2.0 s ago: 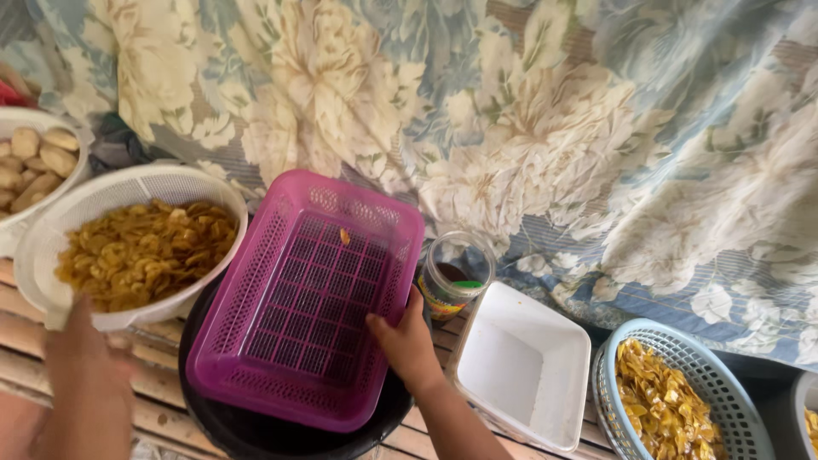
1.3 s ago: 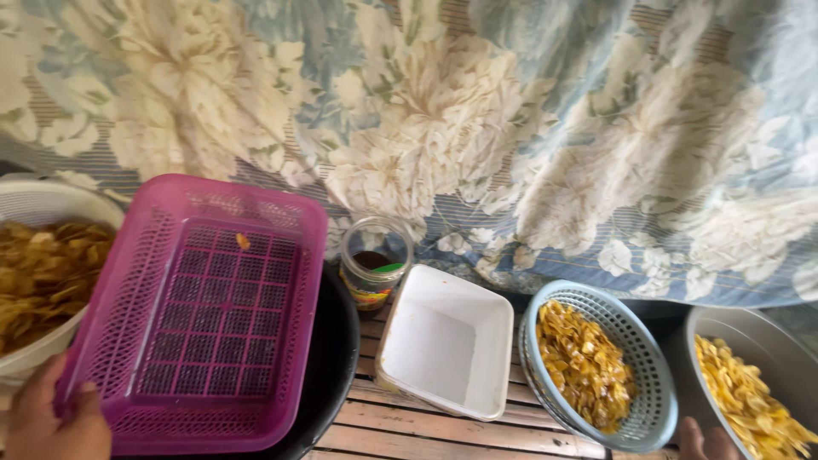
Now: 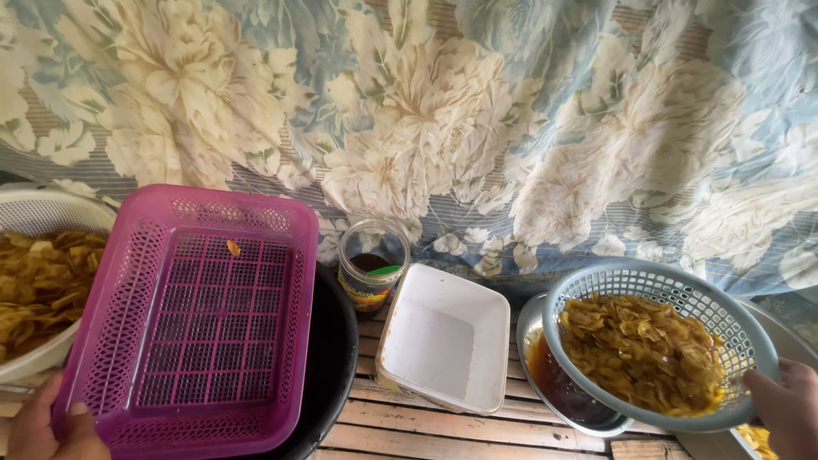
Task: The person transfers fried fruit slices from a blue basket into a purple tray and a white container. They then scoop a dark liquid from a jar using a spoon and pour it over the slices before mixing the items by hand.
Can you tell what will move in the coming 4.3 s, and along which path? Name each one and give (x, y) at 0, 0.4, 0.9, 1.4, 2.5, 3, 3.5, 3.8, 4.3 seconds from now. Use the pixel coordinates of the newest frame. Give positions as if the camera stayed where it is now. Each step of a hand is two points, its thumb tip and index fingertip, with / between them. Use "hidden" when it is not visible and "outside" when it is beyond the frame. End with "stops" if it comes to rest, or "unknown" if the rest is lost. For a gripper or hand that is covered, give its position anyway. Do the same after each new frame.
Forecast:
purple mesh tray: (198, 319) (180, 316) (189, 316) (203, 317) (199, 316) (208, 320) (205, 343) (218, 353) (217, 343)
round blue basket: (658, 345) (647, 339) (651, 346) (676, 324) (676, 323) (650, 260) (289, 228) (194, 246) (123, 175)
batch of syrup-coated fruit slices: (642, 354) (628, 347) (632, 353) (651, 331) (658, 334) (633, 269) (302, 237) (167, 300) (235, 412)
left hand: (79, 403)/(62, 382) (71, 397)/(53, 376) (72, 401)/(60, 379) (87, 389)/(61, 384) (80, 391)/(59, 391) (99, 381)/(68, 363) (107, 379)/(89, 353) stops
right hand: (741, 372)/(752, 363) (737, 373)/(756, 367) (739, 376)/(757, 369) (762, 349)/(766, 352) (747, 356)/(754, 355) (745, 276)/(754, 257) (401, 170)/(400, 130) (264, 212)/(247, 167) (205, 239)/(180, 224)

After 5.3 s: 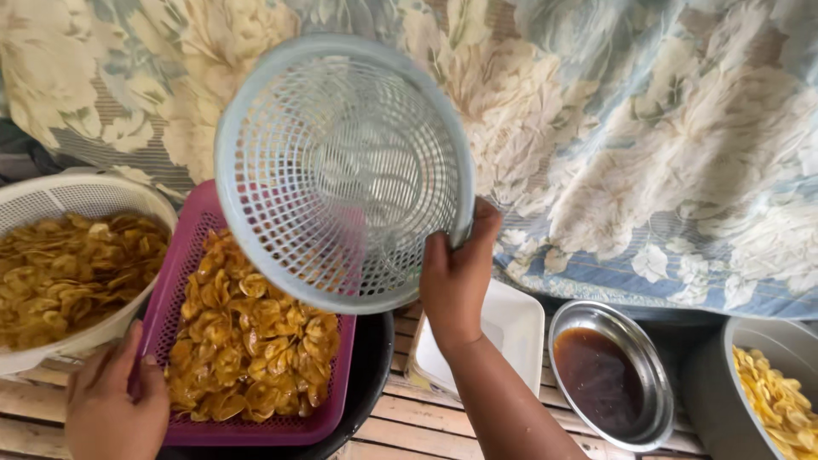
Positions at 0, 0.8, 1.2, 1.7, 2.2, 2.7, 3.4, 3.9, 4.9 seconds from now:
purple mesh tray: (251, 322) (254, 360) stops
round blue basket: (345, 175) (248, 275) stops
stainless steel bowl: (610, 376) (610, 376) (610, 376) (624, 383) (653, 360) (660, 336) (597, 264) (570, 248) (563, 215)
clear plastic jar: (417, 257) (417, 257) (402, 248) (430, 276) (424, 291) (424, 291) (438, 310) (439, 316) (438, 320)
white rectangular container: (492, 339) (492, 339) (492, 339) (492, 339) (521, 357) (525, 365) (535, 361) stops
left hand: (147, 359)/(136, 336) (318, 371)/(305, 327) (405, 294)/(405, 261) (422, 317)/(431, 307) (449, 348)/(446, 328) (476, 405)/(481, 377) (406, 346)/(423, 319) (406, 340)/(423, 314) (407, 329)/(400, 298)
right hand: (437, 241)/(463, 206) (543, 368)/(528, 350) (638, 427)/(630, 433) (632, 439)/(634, 438) (682, 417)/(683, 420) (717, 385)/(711, 380) (657, 291)/(649, 285) (630, 271)/(627, 261) (632, 257)/(642, 228)

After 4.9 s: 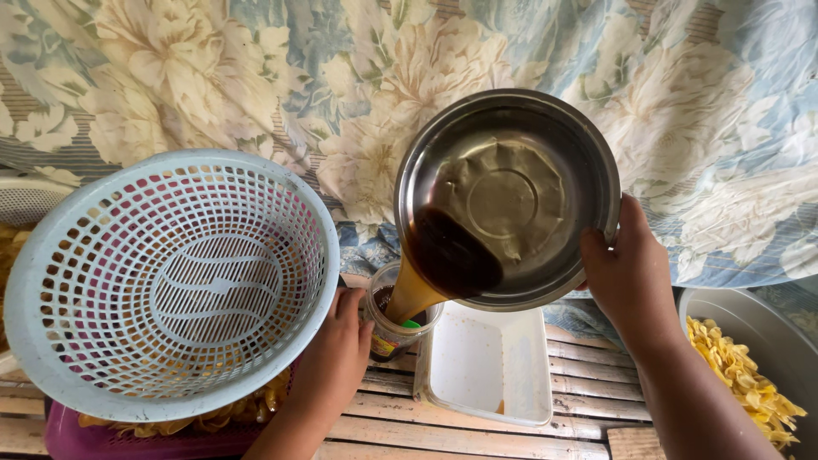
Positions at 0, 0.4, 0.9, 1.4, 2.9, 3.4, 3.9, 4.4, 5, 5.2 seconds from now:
round blue basket: (174, 285) (174, 285) (174, 285) (174, 285) (174, 285) (158, 291) (480, 165) (600, 327) (589, 347) (589, 347)
stainless steel bowl: (507, 199) (483, 193) (466, 235) (599, 318) (592, 350) (592, 350) (592, 350) hidden hidden hidden
clear plastic jar: (401, 310) (399, 311) (399, 313) (391, 305) (372, 262) (372, 255) (358, 275) (367, 261) stops
white rectangular container: (486, 362) (486, 362) (486, 362) (486, 362) (486, 362) (486, 362) (486, 362) (486, 343) (452, 335) (446, 332)
left hand: (370, 323)/(360, 292) (373, 310)/(365, 287) (374, 306)/(368, 285) (370, 302)/(359, 284) (352, 248)/(341, 239) (338, 241)/(318, 229) (346, 238)/(330, 237) (427, 342)/(401, 306) (388, 334)/(383, 312) (408, 335)/(403, 309)
right hand: (588, 234)/(598, 204) (570, 244)/(593, 202) (548, 285)/(572, 250) (620, 380)/(623, 376) (512, 364)/(549, 339) (286, 261)/(320, 223) (587, 269)/(596, 245) (634, 395)/(644, 386) (686, 392)/(720, 394) (684, 386)/(702, 382)

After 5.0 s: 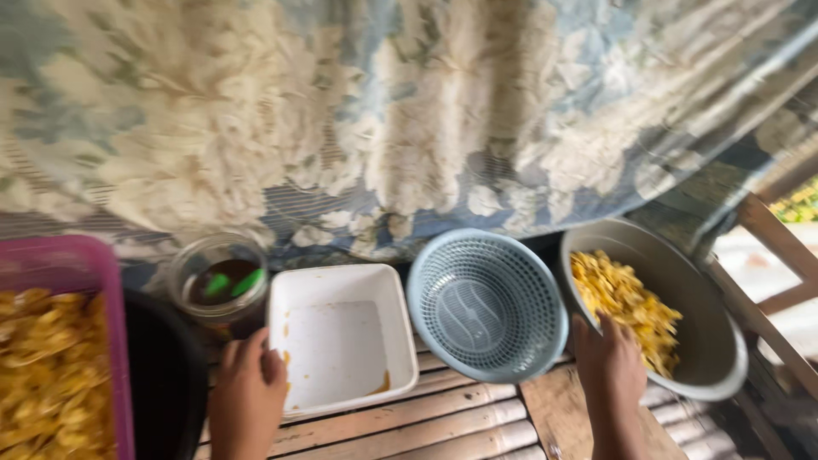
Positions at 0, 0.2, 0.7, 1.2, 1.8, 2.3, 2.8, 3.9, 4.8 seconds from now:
handful of yellow fruit slices: hidden hidden hidden (617, 322) (613, 329) (607, 324) (633, 326) (328, 355) (328, 355)
left hand: (274, 357)/(264, 334) (296, 351)/(285, 325) (338, 323)/(330, 295) (276, 345)/(265, 324) (268, 357)/(263, 337) (271, 361)/(267, 341) (274, 357)/(269, 337) (272, 352)/(271, 329) (267, 358)/(268, 333)
right hand: (575, 323)/(603, 315) (575, 317)/(590, 308) (625, 321)/(680, 316) (588, 328)/(620, 307) (590, 334)/(613, 319) (585, 327)/(607, 315) (634, 308)/(635, 313) (485, 252)/(481, 238) (588, 304)/(605, 307)

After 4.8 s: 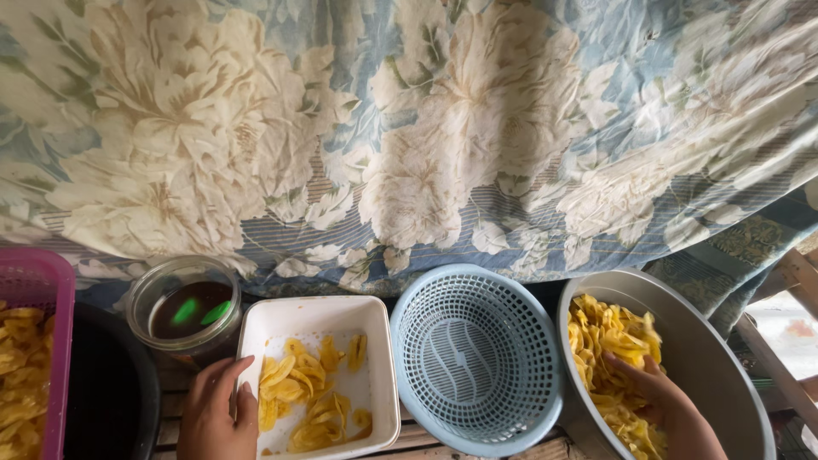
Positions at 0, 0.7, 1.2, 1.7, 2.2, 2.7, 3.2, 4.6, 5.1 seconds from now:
handful of yellow fruit slices: (626, 355) (622, 363) (660, 377) (682, 385) (501, 310) (309, 383) hidden hidden hidden
right hand: (610, 355)/(629, 358) (608, 363)/(608, 372) (659, 372)/(647, 372) (691, 371)/(672, 365) (506, 314)/(487, 278) (406, 313)/(402, 306) (430, 377)/(436, 368) (597, 383)/(616, 372) (587, 373)/(594, 372)

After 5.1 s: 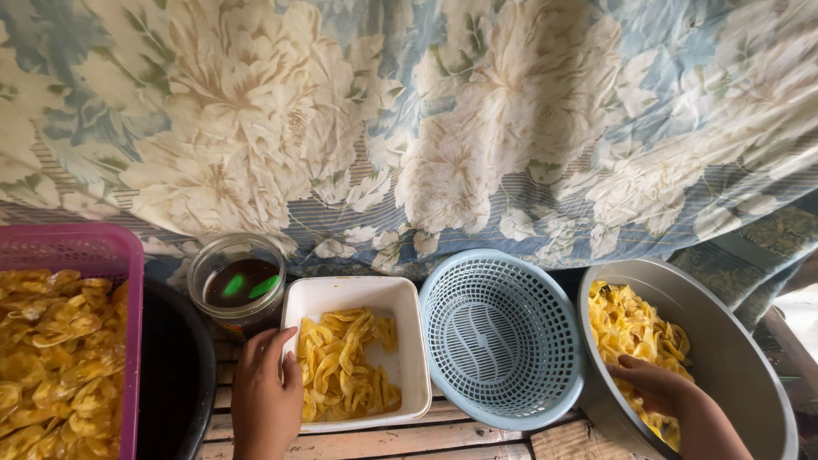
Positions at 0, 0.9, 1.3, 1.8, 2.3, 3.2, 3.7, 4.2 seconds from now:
green plastic spoon: (262, 286) (262, 286) (262, 286) (262, 286) (262, 286) (262, 286) (262, 286) (256, 306)
handful of yellow fruit slices: (635, 371) (641, 360) (671, 360) (683, 317) (461, 299) (355, 357) hidden hidden
left hand: (290, 357)/(292, 331) (295, 353)/(294, 328) (290, 356)/(291, 329) (295, 355)/(293, 330) (342, 313)/(346, 307) (313, 331)/(308, 334) outside (23, 347)/outside
right hand: (605, 363)/(612, 364) (635, 363)/(637, 348) (685, 359)/(676, 346) (702, 320)/(687, 297) (478, 310)/(455, 280) (372, 355)/(382, 305) (377, 321)/(380, 306) (256, 304)/(279, 286)

